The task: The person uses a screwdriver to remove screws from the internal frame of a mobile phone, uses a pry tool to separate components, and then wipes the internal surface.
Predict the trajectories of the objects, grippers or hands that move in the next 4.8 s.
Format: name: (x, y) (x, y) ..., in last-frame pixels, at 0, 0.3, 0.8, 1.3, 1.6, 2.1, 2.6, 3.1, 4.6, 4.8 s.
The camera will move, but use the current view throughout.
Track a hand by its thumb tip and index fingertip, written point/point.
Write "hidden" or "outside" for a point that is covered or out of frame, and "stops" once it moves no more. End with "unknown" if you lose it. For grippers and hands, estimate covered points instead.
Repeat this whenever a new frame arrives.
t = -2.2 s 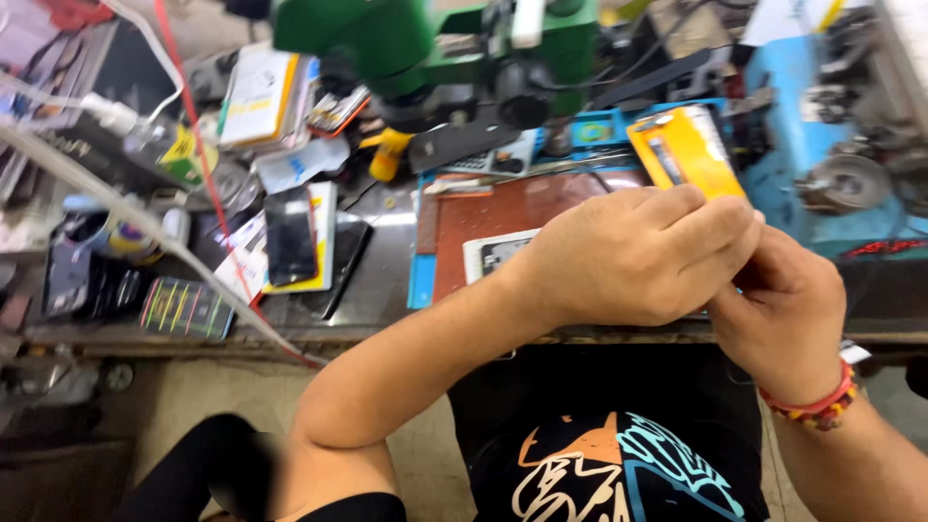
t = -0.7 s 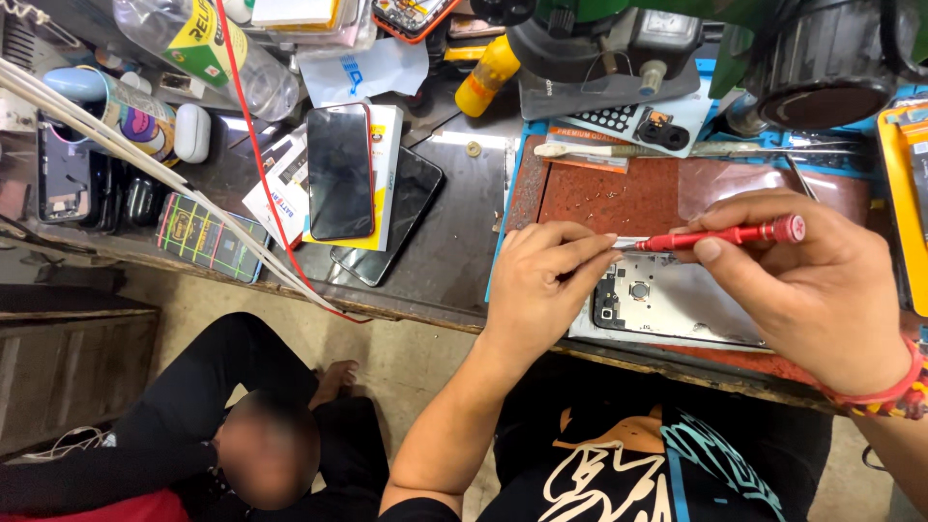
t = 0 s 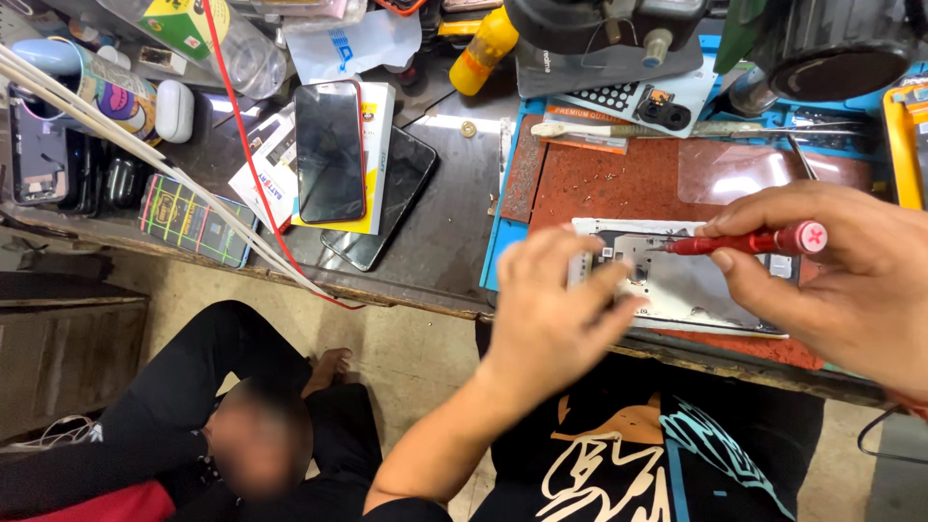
red precision screwdriver: (732, 244) (709, 230) (660, 227) (655, 239) (618, 222) (629, 209) (639, 195) (650, 183) (629, 249) (628, 249)
left hand: (637, 304)/(623, 263) (687, 366)/(689, 297) (678, 349)/(688, 293) (678, 352)/(691, 294) (677, 352)/(688, 290) (677, 351)/(685, 289) (678, 355)/(689, 291) (674, 360)/(686, 293) (590, 261)/(582, 247) (589, 262)/(583, 250)
right hand: (721, 253)/(727, 218) (692, 237)/(694, 207) (648, 249)/(646, 209) (642, 263)/(627, 235) (607, 241)/(597, 198) (607, 251)/(629, 219) (579, 261)/(552, 218) (619, 211)/(624, 180) (654, 267)/(682, 263) (658, 273)/(685, 269)

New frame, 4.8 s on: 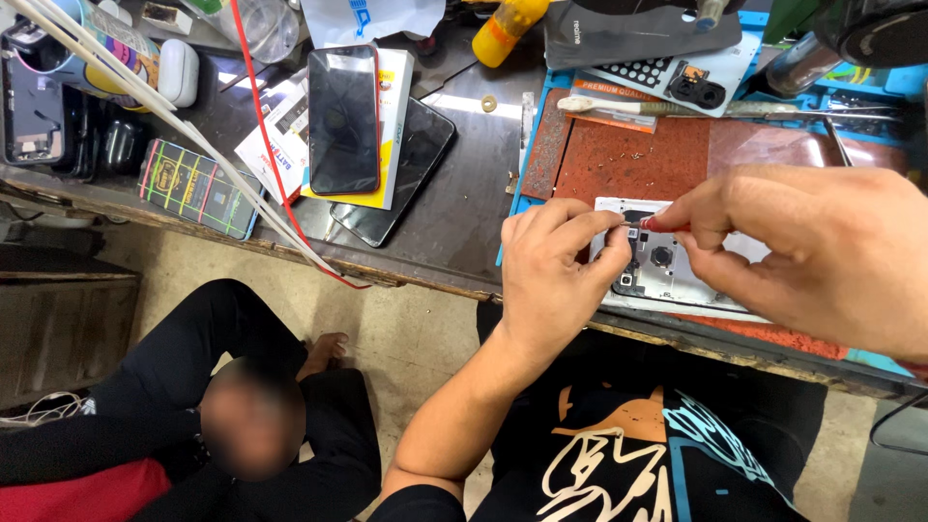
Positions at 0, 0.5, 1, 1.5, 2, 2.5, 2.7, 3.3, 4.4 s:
red precision screwdriver: (667, 223) (668, 225) (717, 219) (706, 234) (701, 237) (696, 233) (693, 231) (695, 232) (723, 172)
left hand: (622, 236)/(617, 224) (624, 237)/(615, 225) (681, 316)/(677, 270) (684, 320)/(678, 271) (684, 319)/(681, 270) (683, 317)/(679, 266) (682, 317)/(678, 266) (678, 318)/(678, 268) (677, 324)/(679, 270)
right hand: (697, 249)/(729, 245) (697, 247)/(735, 248) (737, 227)/(761, 236) (735, 252)/(762, 256) (727, 258)/(758, 256) (703, 253)/(727, 228) (696, 252)/(699, 210) (690, 253)/(682, 220) (687, 199)/(697, 170)

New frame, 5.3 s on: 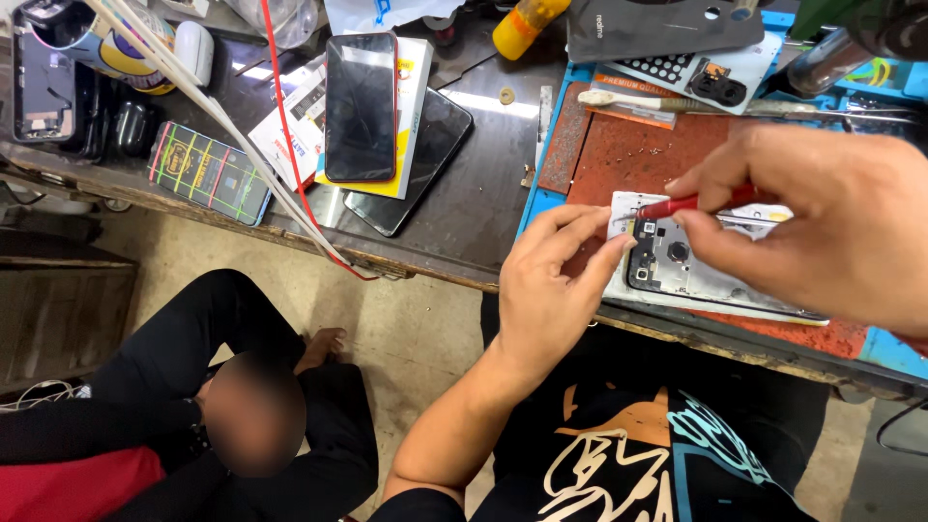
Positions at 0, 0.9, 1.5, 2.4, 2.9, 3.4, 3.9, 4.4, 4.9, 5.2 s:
red precision screwdriver: (693, 203) (685, 233) (714, 236) (694, 278) (683, 278) stops
left hand: (626, 242)/(607, 212) (625, 248)/(623, 233) (628, 255)/(622, 243) (660, 312)/(634, 216) (661, 299)/(645, 232) (664, 298)/(650, 239) stops
right hand: (682, 219)/(714, 205) (695, 252)/(722, 235) (697, 247)/(730, 212) (716, 296)/(729, 280) (709, 307)/(723, 282) (714, 313)/(726, 288) (706, 314)/(720, 286) (712, 318)/(717, 291) (709, 315)/(720, 289) (706, 311)/(723, 286)

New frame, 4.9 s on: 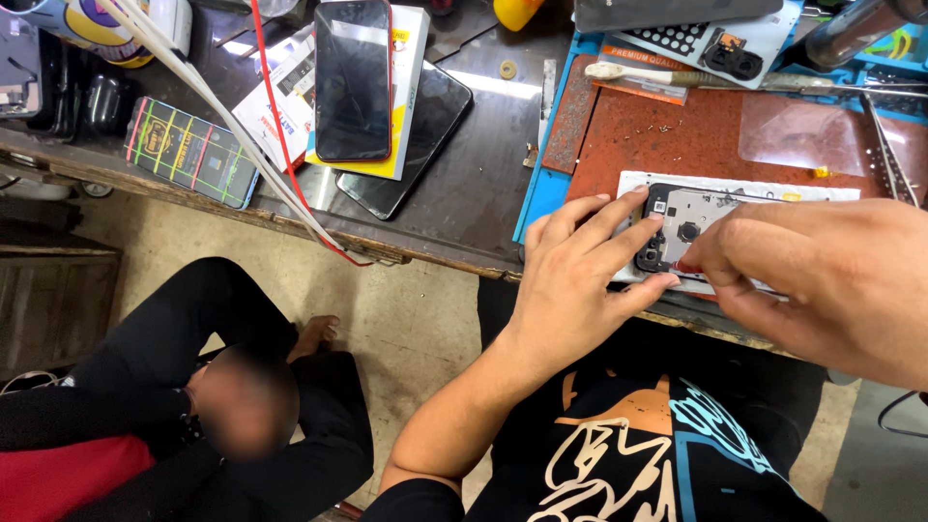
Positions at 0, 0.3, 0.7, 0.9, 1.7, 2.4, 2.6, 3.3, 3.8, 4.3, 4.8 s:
red precision screwdriver: (687, 267) (690, 264) (682, 266) hidden hidden (697, 246) (771, 124) (753, 123) (752, 165) (716, 204) (706, 213)
left hand: (669, 282)/(655, 222) (672, 282)/(656, 222) (671, 280)/(657, 220) (671, 281)/(658, 221) (666, 282)/(656, 219) (670, 278)/(653, 218) (671, 284)/(653, 218) (641, 220)/(622, 181) (638, 216)/(635, 195) (637, 219)/(634, 202) (643, 224)/(632, 206)
right hand: (712, 300)/(725, 274) (709, 296)/(728, 271) (706, 299)/(711, 268) (696, 297)/(685, 255) (681, 285)/(689, 245) (700, 281)/(684, 232) (731, 144)/(768, 91) (720, 129)/(777, 75) (730, 176)/(787, 126) (705, 214)/(735, 182) (709, 223)/(725, 197)

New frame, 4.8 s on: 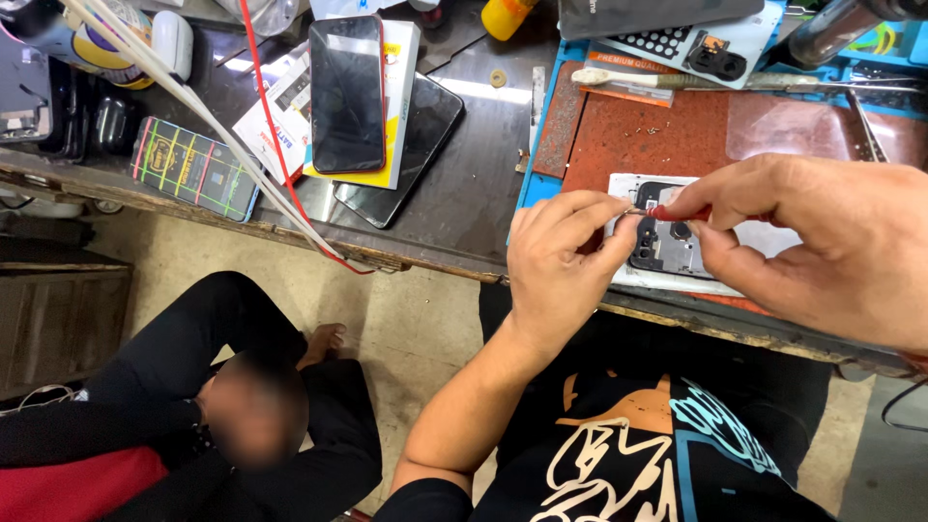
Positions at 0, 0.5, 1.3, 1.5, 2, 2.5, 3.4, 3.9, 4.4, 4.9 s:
red precision screwdriver: (693, 213) (735, 264) (723, 264) (719, 261) (734, 239) (751, 214) (731, 115) (727, 177) (719, 188) (758, 182)
left hand: (635, 225)/(624, 208) (671, 258)/(649, 194) (676, 257)/(645, 185) (676, 257)/(645, 185) (677, 257)/(645, 187) (672, 254)/(620, 168) (631, 221)/(611, 171) (634, 215)/(628, 196) (641, 217)/(636, 197) (674, 248)/(655, 192)
right hand: (697, 222)/(711, 196) (762, 272)/(765, 252) (716, 297)/(725, 247) (717, 290)/(712, 232) (716, 292)/(718, 254) (728, 235)/(720, 206) (706, 120)/(744, 86) (699, 191)/(746, 153) (704, 205)/(740, 167) (754, 189)/(767, 166)

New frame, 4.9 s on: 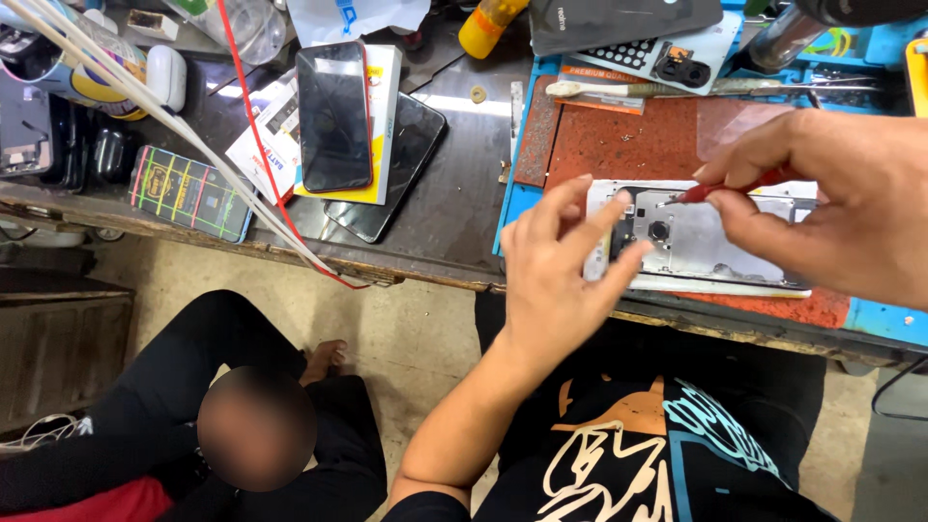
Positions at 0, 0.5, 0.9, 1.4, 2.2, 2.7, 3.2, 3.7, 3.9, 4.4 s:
red precision screwdriver: (718, 187) (883, 198) (879, 227) (868, 236) (840, 231) (841, 221) (766, 118) (745, 110) (804, 140) (895, 260)
left hand: (646, 253)/(624, 200) (766, 351)/(787, 265) (762, 324)/(784, 261) (763, 325)/(790, 262) (758, 325)/(787, 262) (760, 323)/(785, 260) (752, 336)/(779, 264) (755, 320)/(786, 259) (789, 328)/(787, 264) (768, 270)/(757, 245)
right hand: (715, 193)/(725, 171) (855, 203)/(856, 181) (851, 241)/(867, 208) (846, 251)/(857, 226) (833, 251)/(835, 224) (822, 245)/(834, 194) (724, 155)/(749, 119) (712, 125)/(729, 98) (776, 147)/(812, 130) (865, 272)/(917, 288)

